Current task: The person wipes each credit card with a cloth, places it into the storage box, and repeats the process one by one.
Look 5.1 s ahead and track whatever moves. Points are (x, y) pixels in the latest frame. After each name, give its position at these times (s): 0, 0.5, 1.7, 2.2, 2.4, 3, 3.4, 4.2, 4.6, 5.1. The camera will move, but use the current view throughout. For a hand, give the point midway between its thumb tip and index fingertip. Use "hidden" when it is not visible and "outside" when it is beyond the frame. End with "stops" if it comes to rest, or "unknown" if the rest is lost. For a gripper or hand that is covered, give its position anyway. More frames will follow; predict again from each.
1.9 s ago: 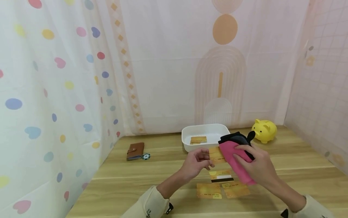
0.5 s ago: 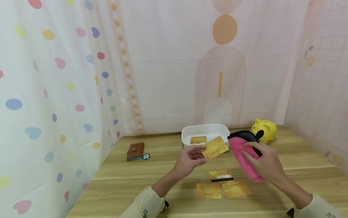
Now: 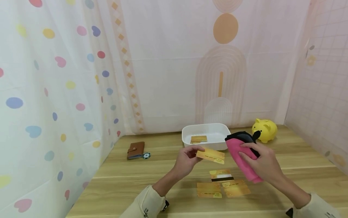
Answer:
pink and black cloth: (243, 154) (243, 154) (230, 157) (225, 155) (225, 155) (232, 151) (236, 150) (237, 153) (239, 153) (241, 155)
gold credit card: (210, 156) (209, 148) (213, 153) (210, 155) (210, 155) (213, 148) (212, 145) (196, 142) (199, 138) (199, 138)
left hand: (197, 153) (195, 149) (203, 157) (204, 159) (202, 159) (197, 154) (194, 148) (184, 139) (190, 147) (204, 167)
right hand: (231, 150) (230, 151) (218, 155) (214, 154) (215, 153) (220, 149) (224, 146) (225, 149) (227, 149) (229, 150)

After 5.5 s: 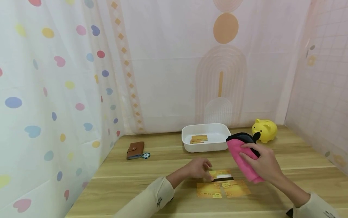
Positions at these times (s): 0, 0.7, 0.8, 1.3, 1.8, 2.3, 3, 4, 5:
pink and black cloth: (244, 156) (244, 156) (244, 156) (244, 156) (240, 159) (234, 161) (228, 161) (236, 158) (243, 155)
gold credit card: (222, 176) (221, 175) (221, 175) (220, 174) (219, 168) (214, 158) (212, 159) (217, 157) (217, 156)
left hand: (204, 173) (204, 175) (203, 175) (203, 173) (203, 166) (203, 158) (206, 158) (204, 157) (198, 156)
right hand: (231, 151) (231, 151) (231, 151) (231, 151) (226, 153) (220, 156) (215, 158) (224, 154) (230, 150)

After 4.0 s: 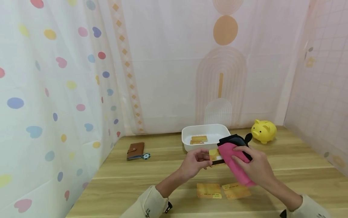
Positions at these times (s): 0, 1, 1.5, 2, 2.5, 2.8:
pink and black cloth: (236, 158) (243, 155) (243, 156) (241, 157) (243, 155) (243, 154)
left hand: (204, 158) (198, 157) (200, 159) (198, 155) stops
right hand: (224, 154) (230, 151) (231, 151) (228, 152) (231, 151) (231, 150)

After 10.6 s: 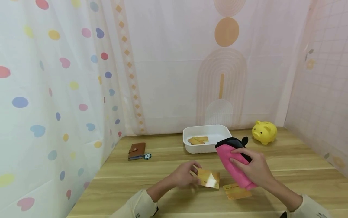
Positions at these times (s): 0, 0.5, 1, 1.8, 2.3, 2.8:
pink and black cloth: (234, 161) (230, 162) (224, 162) (225, 159) (232, 156) (236, 155)
gold credit card: (208, 179) (210, 160) (207, 159) (210, 159) (212, 155) (212, 153)
left hand: (193, 175) (195, 160) (201, 157) (200, 157) (197, 156) (194, 154)
right hand: (221, 156) (218, 157) (212, 158) (214, 156) (220, 152) (225, 151)

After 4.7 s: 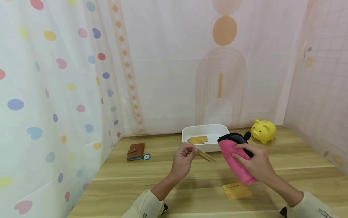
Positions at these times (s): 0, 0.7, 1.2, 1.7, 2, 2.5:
pink and black cloth: (237, 156) (233, 156) (221, 155) (215, 154) (219, 151) (227, 147)
gold credit card: (205, 155) (207, 146) (204, 150) (204, 152) (205, 153) (207, 145)
left hand: (190, 150) (192, 152) (198, 153) (197, 154) (197, 154) (194, 149)
right hand: (224, 151) (221, 152) (208, 152) (204, 152) (207, 149) (215, 143)

